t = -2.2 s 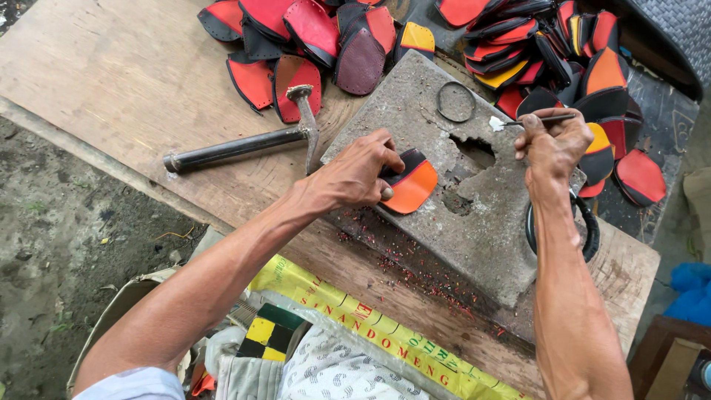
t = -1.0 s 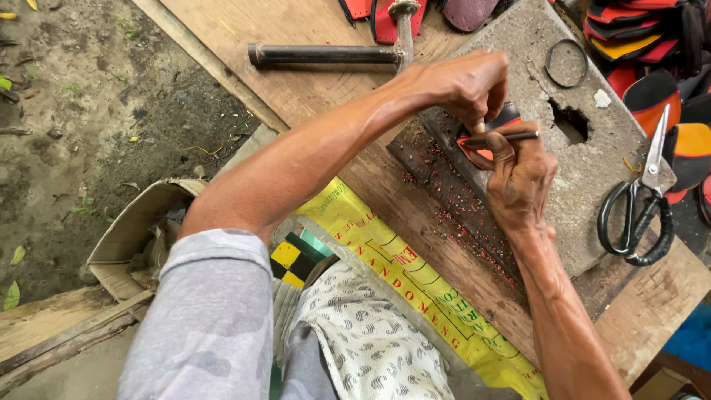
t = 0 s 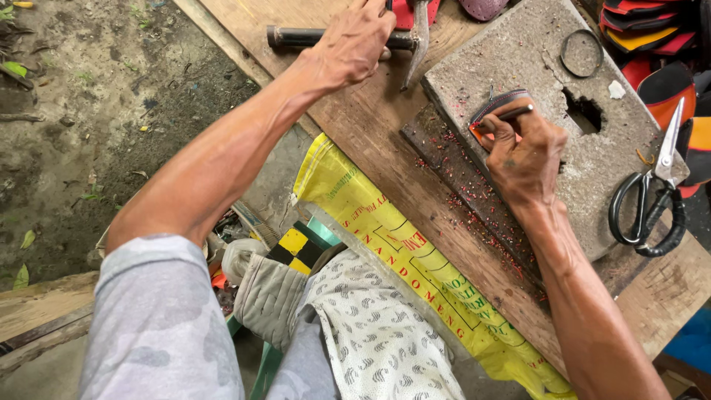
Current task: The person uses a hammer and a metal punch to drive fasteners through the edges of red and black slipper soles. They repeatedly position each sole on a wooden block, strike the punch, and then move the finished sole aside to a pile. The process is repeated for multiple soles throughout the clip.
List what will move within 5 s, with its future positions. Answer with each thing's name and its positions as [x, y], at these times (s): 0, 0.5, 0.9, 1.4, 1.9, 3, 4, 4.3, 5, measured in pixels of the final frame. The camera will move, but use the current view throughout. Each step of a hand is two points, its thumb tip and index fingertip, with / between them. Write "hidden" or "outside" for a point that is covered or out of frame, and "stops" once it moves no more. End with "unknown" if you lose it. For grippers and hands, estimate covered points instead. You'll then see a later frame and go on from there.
claw hammer with dark metal handle: [389, 40] [524, 63] [550, 31] [509, 52] [500, 46] [538, 83] [542, 63] [582, 61] [543, 78]
left hand: [385, 50]/[380, 29] [517, 62]/[515, 54] [523, 62]/[535, 42] [503, 71]/[480, 58] [493, 73]/[470, 49] [510, 74]/[501, 69] [518, 90]/[496, 63] [545, 94]/[527, 71] [499, 92]/[486, 93]
right hand: [492, 111]/[490, 121] [486, 103]/[488, 113] [484, 106]/[486, 117] [484, 108]/[488, 114] [500, 109]/[502, 116] [492, 111]/[493, 121] [504, 113]/[503, 121] [503, 118]/[502, 129] [502, 120]/[505, 129]

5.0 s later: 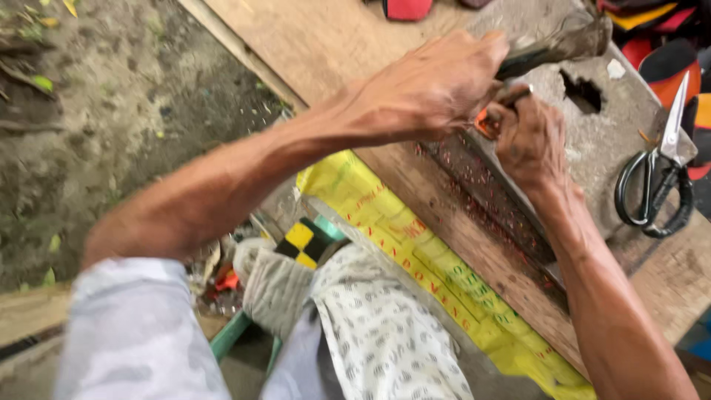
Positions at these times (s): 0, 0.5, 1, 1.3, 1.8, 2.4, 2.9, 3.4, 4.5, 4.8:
claw hammer with dark metal handle: [531, 58] [501, 49] [513, 45] [497, 18] [519, 28] [563, 47] [515, 47] outside [509, 50] [523, 47]
thin metal hole punch: [511, 98] [535, 104] [525, 107] [518, 110] [510, 106] [509, 108] [522, 108] [516, 112] [569, 119] [563, 125]
orange and black slipper piece: [485, 120] [502, 103] [504, 98] [497, 110] [497, 110] [497, 110] [497, 110] [497, 110] [507, 109] [506, 109]
left hand: [489, 74]/[476, 77] [476, 101]/[466, 64] [478, 81]/[479, 64] [501, 45]/[489, 34] [569, 32]/[572, 18] [551, 52]/[537, 32] [510, 73]/[477, 60] [566, 43]/[549, 27] [479, 85]/[478, 56] [480, 74]/[489, 54]
right hand: [497, 106]/[501, 115] [536, 91]/[529, 98] [515, 102]/[508, 110] [506, 105]/[501, 112] [496, 104]/[499, 112] [494, 109]/[496, 114] [507, 105]/[510, 112] [503, 109]/[503, 119] [554, 105]/[560, 116] [541, 119]/[549, 130]

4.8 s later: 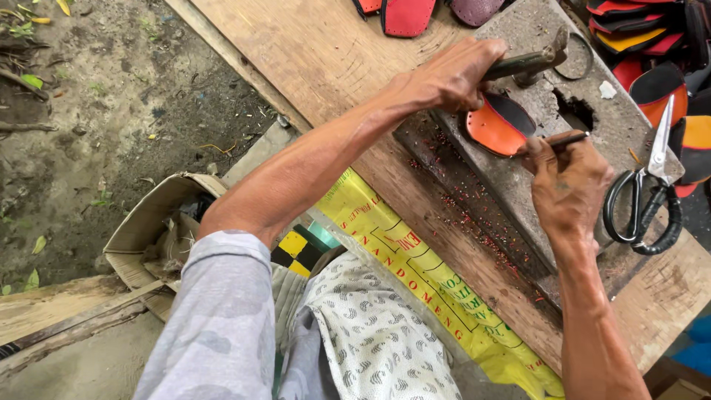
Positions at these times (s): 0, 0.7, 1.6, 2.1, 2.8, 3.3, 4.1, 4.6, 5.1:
claw hammer with dark metal handle: [515, 66] [504, 73] hidden hidden [500, 59] [505, 62] [512, 66] [570, 27] [516, 62]
thin metal hole punch: [553, 144] [511, 121] [494, 111] [492, 110] [501, 113] [493, 114] [509, 119] [502, 117] [500, 112]
orange and black slipper piece: [499, 124] [487, 124] [470, 139] stops
left hand: [473, 90]/[483, 71] [470, 119]/[480, 72] [521, 50]/[505, 40] [515, 86]/[499, 67] [483, 82]/[455, 66] [508, 80]/[494, 63] [487, 85]/[460, 75] [550, 70]/[538, 48] [542, 77]/[554, 53]
right hand: [532, 137]/[540, 148] [502, 111]/[504, 116] [483, 107]/[483, 119] [479, 105]/[480, 117] [489, 107]/[493, 112] [480, 109]/[484, 119] [499, 117]/[501, 118] [490, 116]/[487, 126] [493, 113]/[486, 122]

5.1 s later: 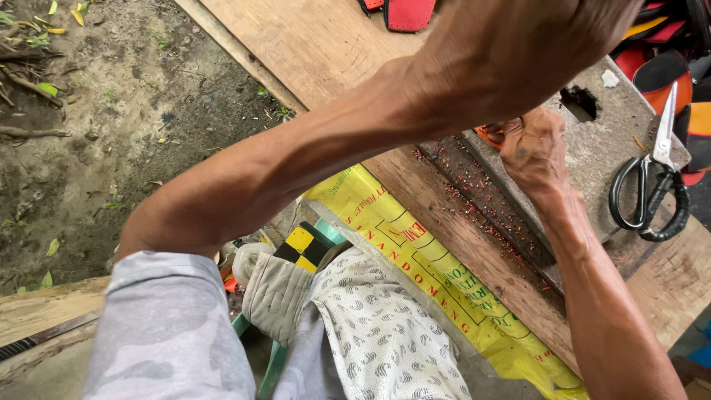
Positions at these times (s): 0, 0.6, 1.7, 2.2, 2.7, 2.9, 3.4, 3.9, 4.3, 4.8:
claw hammer with dark metal handle: [527, 49] [484, 79] [465, 64] [488, 58] [515, 50] [516, 42] [515, 52] [514, 61] [544, 38] [520, 68]
orange and black slipper piece: [491, 133] [489, 116] [476, 114] stops
left hand: [554, 63]/[566, 39] [466, 102]/[442, 96] [443, 80]/[431, 86] [514, 72]/[514, 49] [483, 70]/[466, 68] [505, 66]/[491, 47] [522, 91]/[500, 65] [486, 81]/[461, 79] [514, 71]/[493, 53] [497, 81]/[485, 75]
right hand: [503, 105]/[495, 115] [498, 97]/[497, 103] [502, 96]/[496, 106] [495, 99]/[485, 109] [497, 95]/[499, 101] [498, 98]/[497, 106] [503, 114]/[501, 129] [502, 104]/[504, 104] [500, 107]/[499, 118] [496, 111]/[495, 115]

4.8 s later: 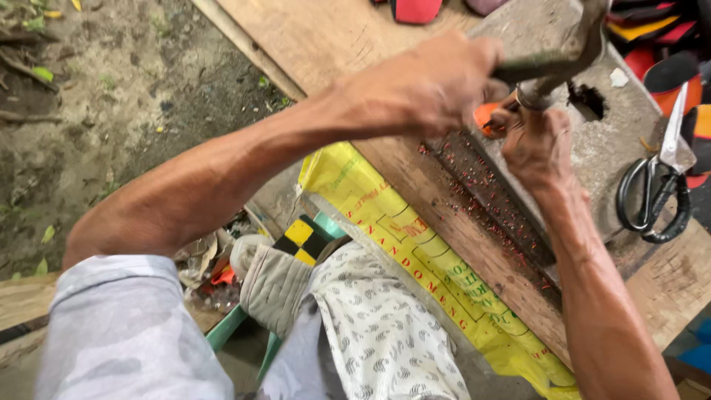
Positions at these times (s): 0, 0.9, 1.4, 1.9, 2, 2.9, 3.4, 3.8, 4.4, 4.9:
claw hammer with dark metal handle: [533, 66] [463, 77] [494, 46] [584, 20] [552, 71] [494, 64] [466, 61] [445, 83] [442, 79] [495, 16]
thin metal hole punch: [509, 111] [521, 102] [516, 99] [520, 98] [518, 99] [501, 102] [510, 84] [522, 103] [515, 102] [514, 98]
orange and black slipper piece: [491, 117] [491, 117] [491, 117] [491, 117] [491, 117] [491, 117] [482, 104] [496, 95] stops
left hand: [509, 78]/[496, 72] [433, 90]/[428, 92] [472, 68]/[458, 59] [535, 61]/[530, 46] [522, 80]/[509, 67] [534, 4]/outside [454, 83]/[426, 77] [423, 105]/[416, 96] [432, 88]/[448, 61] [475, 40]/[443, 43]
right hand: [505, 109]/[504, 113] [515, 95]/[511, 104] [506, 95]/[507, 101] [508, 97]/[511, 110] [514, 101]/[509, 108] [493, 98]/[496, 104] [494, 79]/[499, 97] [514, 96]/[511, 103] [505, 94]/[505, 100] [502, 92]/[504, 98]

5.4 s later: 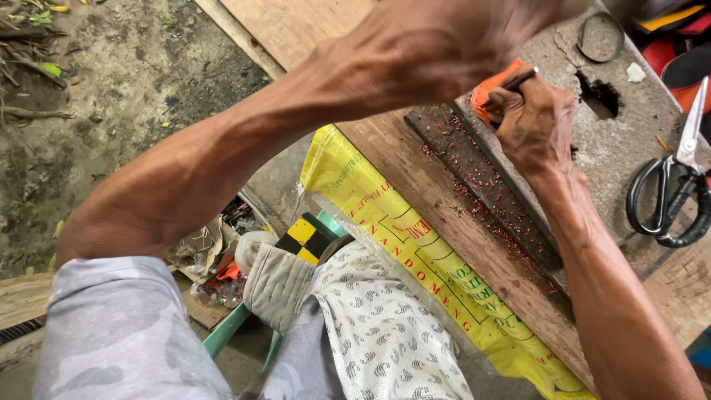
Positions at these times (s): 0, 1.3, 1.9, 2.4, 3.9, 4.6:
thin metal hole punch: [511, 87] [527, 86] [522, 88] hidden [529, 94] [524, 91]
left hand: [491, 45]/[487, 29] [419, 77]/[431, 68] [535, 21]/[535, 1] [544, 59]/[528, 42] [430, 80]/[430, 77] [553, 29]/[520, 28]
right hand: [500, 78]/[502, 92] [519, 86]/[518, 91] [504, 87]/[504, 98] [511, 85]/[505, 91] [515, 92]/[511, 100] [519, 89]/[512, 98]

